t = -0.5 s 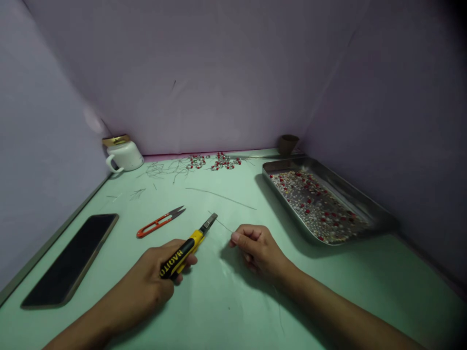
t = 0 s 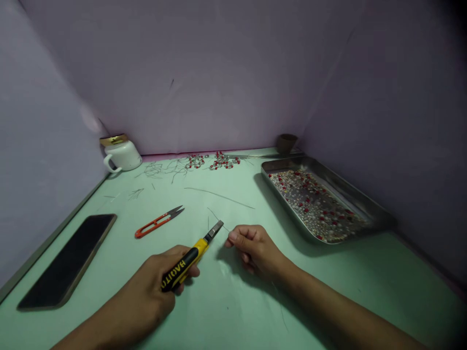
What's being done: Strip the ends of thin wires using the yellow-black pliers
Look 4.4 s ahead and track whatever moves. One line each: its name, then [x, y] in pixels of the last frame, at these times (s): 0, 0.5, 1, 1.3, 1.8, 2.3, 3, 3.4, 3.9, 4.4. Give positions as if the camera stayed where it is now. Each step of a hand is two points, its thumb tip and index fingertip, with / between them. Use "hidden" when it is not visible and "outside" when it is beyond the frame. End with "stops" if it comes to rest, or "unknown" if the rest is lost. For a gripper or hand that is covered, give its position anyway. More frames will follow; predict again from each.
left hand: [166, 302]/[198, 279] [166, 302]/[203, 277] [166, 300]/[196, 279] [169, 295]/[195, 275] [171, 300]/[198, 281] [173, 290]/[193, 275] [173, 293]/[193, 278] [169, 296]/[193, 278] [169, 307]/[200, 283] [171, 302]/[200, 280]
right hand: [228, 233]/[228, 248] [229, 232]/[229, 246] [230, 228]/[224, 245] [228, 232]/[229, 246] [227, 232]/[227, 246] [228, 235]/[227, 246] [233, 227]/[223, 240] [231, 235]/[229, 246] [229, 231]/[223, 244] [228, 231]/[230, 238]

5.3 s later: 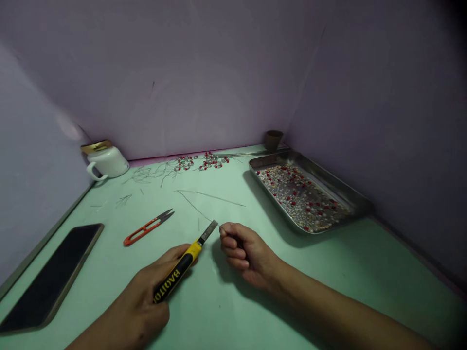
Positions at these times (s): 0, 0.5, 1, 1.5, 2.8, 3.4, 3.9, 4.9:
yellow-black pliers: [188, 259] [192, 263] [192, 263] [187, 260] [186, 260] [174, 243] [182, 232] [182, 232]
thin wire: [220, 228] [220, 229] [220, 231] [221, 224] [218, 229] [224, 212] [222, 217] [183, 278]
left hand: [168, 309]/[209, 253] [177, 304]/[205, 258] [173, 307]/[206, 274] [164, 315]/[206, 266] [159, 312]/[193, 277] [168, 264]/[178, 254] [188, 241]/[197, 238] [200, 260]/[204, 268]
right hand: [224, 233]/[230, 238] [223, 233]/[230, 239] [221, 233]/[226, 238] [222, 226]/[224, 232] [220, 231]/[220, 239] [226, 216]/[225, 219] [224, 219]/[226, 222] [218, 253]/[194, 260]

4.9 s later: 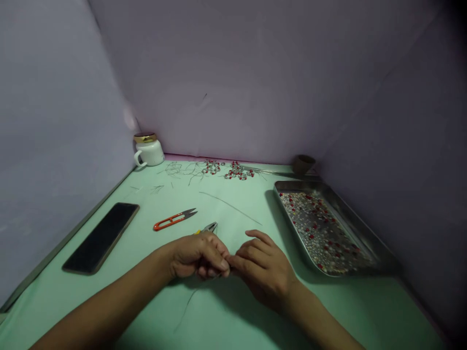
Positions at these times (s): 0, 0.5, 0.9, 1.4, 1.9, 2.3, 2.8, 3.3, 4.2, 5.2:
yellow-black pliers: [203, 232] [199, 241] [202, 240] [211, 249] [213, 252] [213, 253] [218, 256] [217, 258] [218, 256] [210, 248]
thin wire: [208, 276] [245, 236] [249, 238] [254, 247] [255, 254] stops
left hand: [225, 267]/[225, 273] [193, 252]/[196, 239] [187, 262]/[197, 257] [193, 279]/[218, 250] [194, 279]/[213, 272] [195, 282]/[213, 273] [201, 286]/[229, 269] [197, 289]/[218, 281] [200, 286]/[226, 276] [192, 279]/[218, 264]
right hand: [238, 265]/[219, 265] [243, 237]/[245, 242] [245, 236]/[247, 242] [245, 241]/[248, 246] [244, 246]/[246, 249] [245, 245]/[247, 249] stops

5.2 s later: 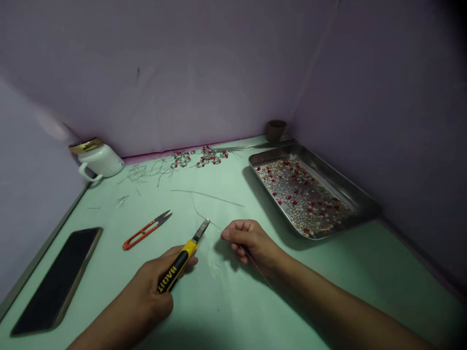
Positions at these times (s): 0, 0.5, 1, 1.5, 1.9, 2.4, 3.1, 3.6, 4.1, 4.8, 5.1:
yellow-black pliers: [185, 254] [188, 263] [189, 260] [191, 260] [188, 256] [184, 258] [184, 267] [186, 267] [185, 268] [187, 270] [183, 265]
thin wire: [236, 242] [238, 256] [244, 253] [243, 252] [249, 261] [246, 255] [239, 260] stops
left hand: [163, 302]/[197, 270] [162, 307]/[190, 290] [166, 303]/[192, 285] [170, 305]/[198, 280] [166, 303]/[191, 283] [161, 311]/[190, 282] [161, 326]/[196, 282] [162, 320]/[198, 277] [165, 314]/[196, 284] [159, 322]/[186, 297] [158, 314]/[191, 281]
right hand: [222, 235]/[227, 239] [220, 236]/[222, 242] [221, 236]/[224, 242] [220, 236]/[227, 241] [218, 235]/[225, 239] [210, 223]/[210, 235] [208, 229]/[212, 238] [207, 231]/[212, 240] stops

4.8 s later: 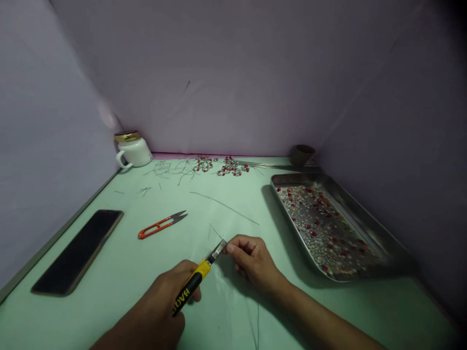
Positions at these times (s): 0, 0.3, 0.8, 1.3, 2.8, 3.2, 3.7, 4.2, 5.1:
yellow-black pliers: [199, 274] [197, 268] [193, 262] [186, 256] [174, 245] [197, 270] [160, 234] [192, 266] [191, 269]
thin wire: [255, 284] [254, 283] [255, 284] [259, 286] [270, 281] [265, 286] [268, 285] [267, 287] [262, 293]
left hand: [167, 320]/[195, 302] [168, 311]/[203, 287] [167, 305]/[198, 282] [160, 300]/[200, 260] [156, 289]/[178, 272] [172, 311]/[206, 288] [149, 274]/[171, 254] [166, 312]/[203, 282] [168, 310]/[187, 299]

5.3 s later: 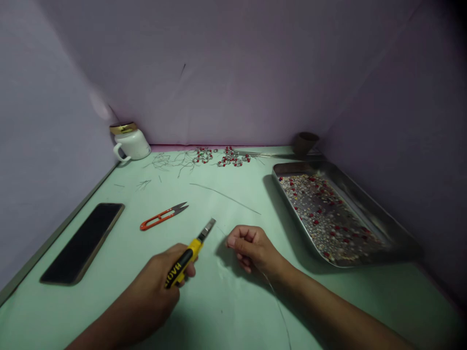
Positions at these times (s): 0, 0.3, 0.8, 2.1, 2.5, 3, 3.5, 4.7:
yellow-black pliers: [190, 252] [187, 250] [196, 258] [199, 263] stops
thin wire: [266, 277] [273, 275] [275, 278] [272, 276] [273, 276] [273, 276] [272, 276] [268, 275]
left hand: [168, 288]/[187, 275] [163, 288]/[196, 262] [171, 300]/[211, 268] [174, 300]/[201, 284] [174, 295]/[197, 289] [182, 294]/[198, 289] [180, 288]/[195, 287] [182, 288]/[194, 287]

